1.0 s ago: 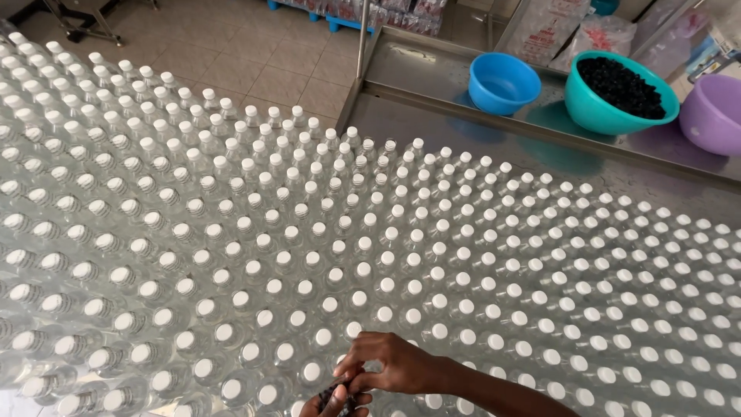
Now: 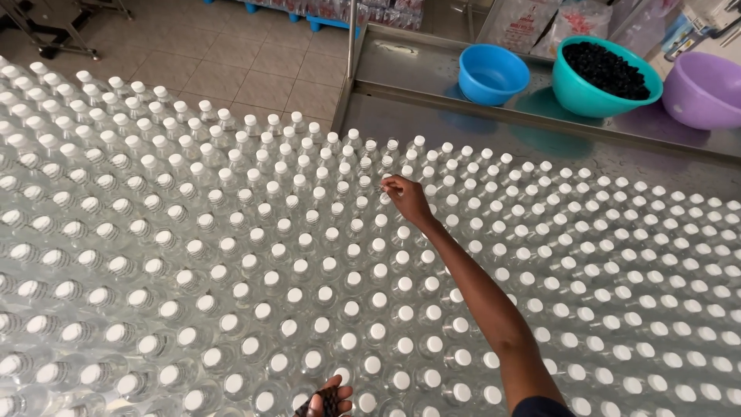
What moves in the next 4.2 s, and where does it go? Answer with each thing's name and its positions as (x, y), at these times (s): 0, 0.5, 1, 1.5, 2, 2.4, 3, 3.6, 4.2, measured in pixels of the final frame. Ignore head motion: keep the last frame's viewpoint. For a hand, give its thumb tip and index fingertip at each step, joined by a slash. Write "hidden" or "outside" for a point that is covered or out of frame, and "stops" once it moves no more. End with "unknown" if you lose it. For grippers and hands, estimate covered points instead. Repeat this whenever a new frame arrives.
bunch of black cap seals: hidden hidden (330, 400) (348, 411) (324, 416) outside outside (338, 412) outside
clear cap seal with black print: hidden hidden hidden (357, 391) (381, 209) (384, 211) (380, 223) hidden hidden
right hand: (385, 188)/(381, 181) (382, 206)/(384, 193) (350, 318)/(351, 311) (359, 394)/(352, 382) (381, 209)/(373, 201) (388, 214)/(378, 207) (378, 228)/(375, 211) (357, 364)/(352, 344) (367, 408)/(360, 388)

